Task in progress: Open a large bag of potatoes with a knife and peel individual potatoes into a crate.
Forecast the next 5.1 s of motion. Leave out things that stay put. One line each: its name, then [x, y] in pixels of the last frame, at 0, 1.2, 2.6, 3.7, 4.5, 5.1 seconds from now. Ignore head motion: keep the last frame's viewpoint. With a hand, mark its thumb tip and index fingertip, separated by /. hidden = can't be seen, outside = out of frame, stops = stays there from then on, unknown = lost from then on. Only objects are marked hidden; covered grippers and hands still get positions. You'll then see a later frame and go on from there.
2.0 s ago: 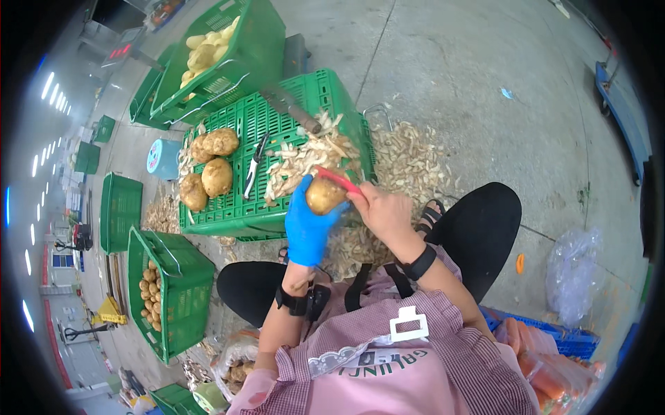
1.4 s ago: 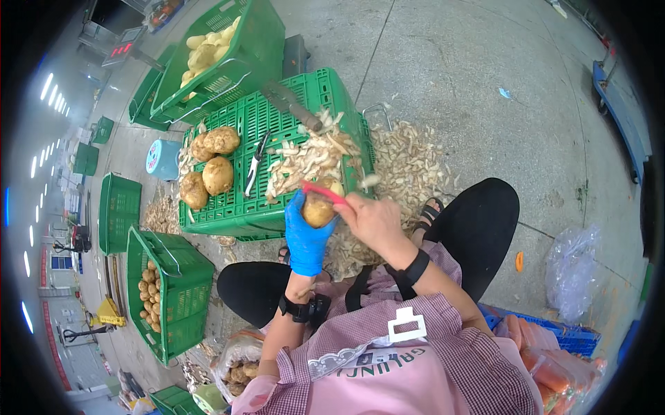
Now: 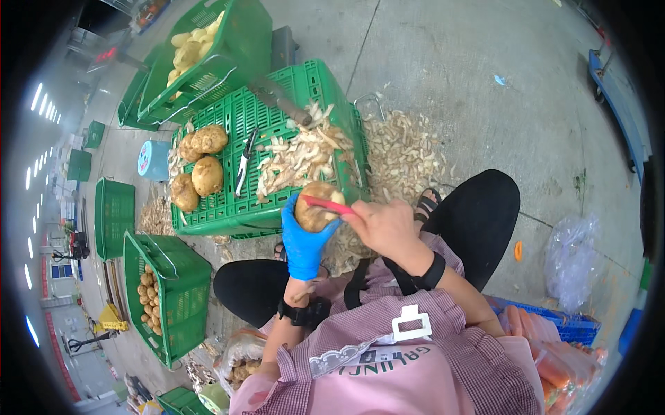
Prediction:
red vegetable peeler: [330, 205] [367, 175] [331, 187] [329, 199] [315, 198] [325, 202]
large potato: [318, 206] [327, 202] [308, 210] [316, 198] [309, 196] [322, 197]
left hand: [342, 218]/[299, 195] [350, 215]/[307, 185] [328, 232]/[296, 190] [327, 220]/[307, 177] [330, 207]/[296, 181] [344, 214]/[303, 184]
right hand: [351, 212]/[364, 212] [374, 186]/[386, 193] [347, 198]/[352, 202] [348, 200]/[362, 194] [335, 199]/[352, 198] [351, 208]/[365, 205]

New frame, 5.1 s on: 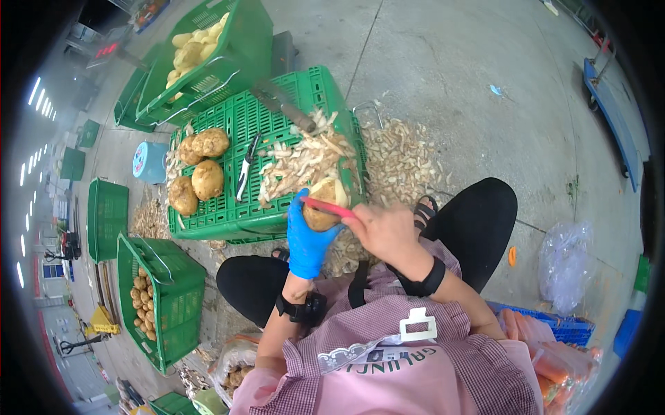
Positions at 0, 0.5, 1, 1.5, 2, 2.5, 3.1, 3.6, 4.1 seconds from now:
red vegetable peeler: [328, 207] [369, 180] [320, 219] [330, 216] [365, 180] [354, 177] [363, 161] [345, 187] [346, 203]
large potato: [325, 203] [334, 207] [317, 224] [323, 219] [338, 215] [334, 186] [330, 188] [330, 216] [326, 217]
left hand: [346, 220]/[307, 190] [348, 221]/[314, 195] [338, 234]/[306, 207] [348, 230]/[311, 205] [354, 227]/[318, 198] [351, 196]/[311, 160] [345, 195]/[321, 167] [305, 201]/[330, 190] [302, 210]/[327, 199]
right hand: [354, 214]/[368, 212] [378, 188]/[391, 192] [339, 226]/[349, 226] [346, 220]/[360, 222] [372, 187]/[382, 192] [363, 190]/[363, 178] [380, 178]/[381, 173] [359, 198]/[371, 194] [358, 212]/[368, 207]

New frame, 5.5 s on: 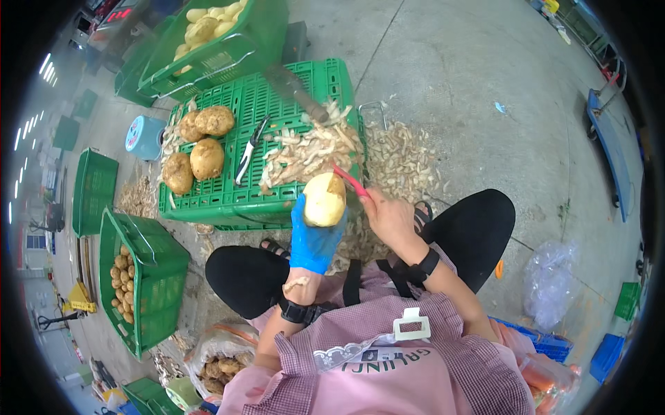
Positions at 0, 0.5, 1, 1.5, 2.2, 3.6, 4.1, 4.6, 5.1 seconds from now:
red vegetable peeler: [351, 182] [330, 217] [354, 178] [342, 184] [353, 193] [352, 177] [329, 214] [358, 175] [325, 223]
large potato: [324, 199] [326, 207] [322, 205] [319, 211] [325, 219] [320, 208] stops
left hand: [305, 193]/[322, 182] [304, 200]/[322, 190] [304, 201]/[326, 193] [307, 209]/[324, 204] [314, 219]/[321, 207] [296, 202]/[316, 192] stops
right hand: [366, 196]/[373, 195] [351, 227]/[360, 221] [366, 192]/[375, 196] [357, 197]/[365, 199] [363, 203]/[375, 206] [362, 189]/[373, 193] [346, 220]/[357, 219] [364, 185]/[376, 190] [344, 230]/[357, 229]

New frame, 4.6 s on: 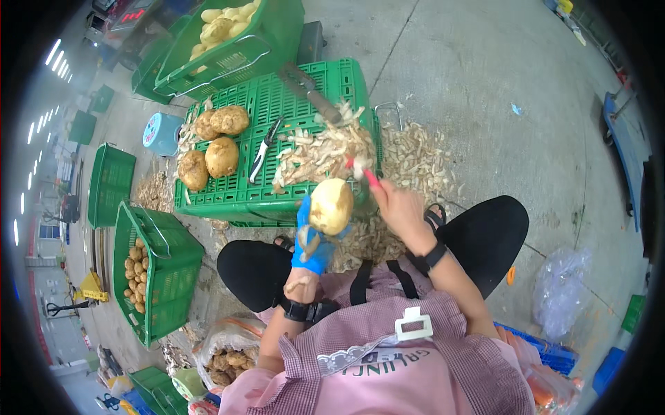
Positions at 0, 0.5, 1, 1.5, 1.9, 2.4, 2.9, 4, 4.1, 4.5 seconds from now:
red vegetable peeler: [368, 175] [333, 223] [363, 176] [349, 204] [353, 178] [331, 220] [365, 173] [347, 203] [409, 174] [451, 157]
large potato: [331, 205] [328, 208] [333, 205] [330, 204] [330, 200] [327, 206] [336, 205] [336, 223] [353, 229] [184, 30]
left hand: [307, 197]/[327, 192] [306, 201]/[322, 192] [317, 206]/[326, 194] [308, 201]/[329, 195] [327, 199]/[323, 194] [303, 199]/[327, 189] [311, 205]/[328, 192] [319, 213]/[347, 207] [322, 213]/[352, 206] [247, 78]/[243, 73]
right hand: [373, 186]/[385, 190] [352, 230]/[364, 229] [373, 190]/[387, 195] [362, 213]/[378, 214] [367, 192]/[375, 193] [350, 227]/[364, 222] [370, 184]/[383, 186] [363, 210]/[373, 212] [410, 191]/[407, 193] [453, 168]/[448, 180]

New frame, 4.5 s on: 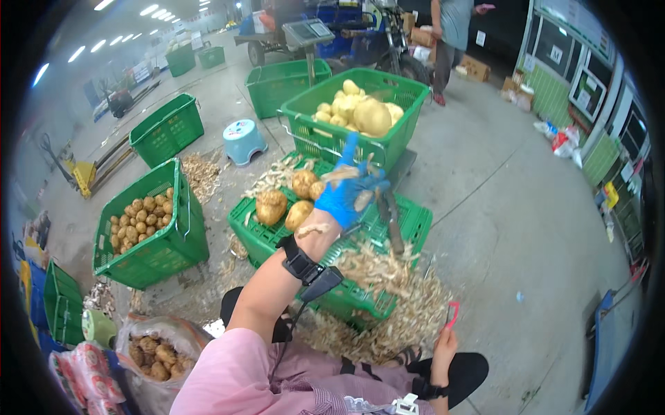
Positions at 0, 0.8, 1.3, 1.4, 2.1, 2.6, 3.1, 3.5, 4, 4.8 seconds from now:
red vegetable peeler: [452, 316] [433, 314] [386, 300] [384, 304] [391, 300] [358, 322] [391, 298] [387, 302] [362, 323] [387, 307]
large potato: [299, 216] [306, 218] [362, 300] [363, 306] [356, 314] [354, 312] [358, 311] [360, 316] [356, 313] [362, 312]
left hand: [383, 192]/[381, 185] [320, 221]/[302, 207] [350, 288]/[364, 288] [351, 293]/[365, 296] [340, 303]/[360, 308] [338, 300]/[360, 304] [350, 305]/[358, 304] [345, 306]/[360, 308] [343, 306]/[357, 306] [344, 300]/[361, 302]
right hand: [449, 324]/[440, 331] [429, 324]/[428, 328] [394, 314]/[397, 312] [388, 320]/[395, 320] [394, 310]/[398, 313] [368, 334]/[375, 336] [395, 309]/[401, 312] [392, 315]/[398, 320] [371, 333]/[379, 334] [391, 320]/[394, 323]

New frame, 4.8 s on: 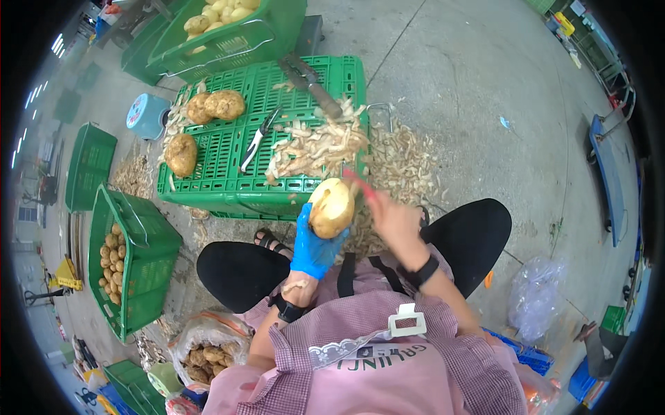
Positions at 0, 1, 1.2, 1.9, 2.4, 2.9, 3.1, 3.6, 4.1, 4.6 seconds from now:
red vegetable peeler: [361, 185] [367, 175] [328, 220] [340, 191] [331, 203] [339, 185] [341, 193] [351, 188] [324, 217] [366, 182]
large potato: [331, 207] [327, 206] [323, 209] [320, 209] [318, 211] [317, 204] [318, 204] [317, 213] [315, 213] [320, 210]
left hand: [308, 203]/[329, 193] [306, 202]/[323, 196] [300, 205]/[319, 196] [301, 204]/[321, 195] [314, 217]/[319, 199] [292, 199]/[323, 193] [295, 201]/[318, 192] [297, 209]/[316, 200] [293, 212]/[320, 208] [297, 205]/[319, 201]
right hand: [373, 198]/[379, 199] [378, 189]/[385, 194] [348, 225]/[359, 222] [355, 200]/[364, 200] [347, 207]/[361, 210] [354, 199]/[362, 200] [355, 206]/[362, 203] [361, 200]/[372, 203] [342, 227]/[354, 224] [372, 193]/[381, 196]

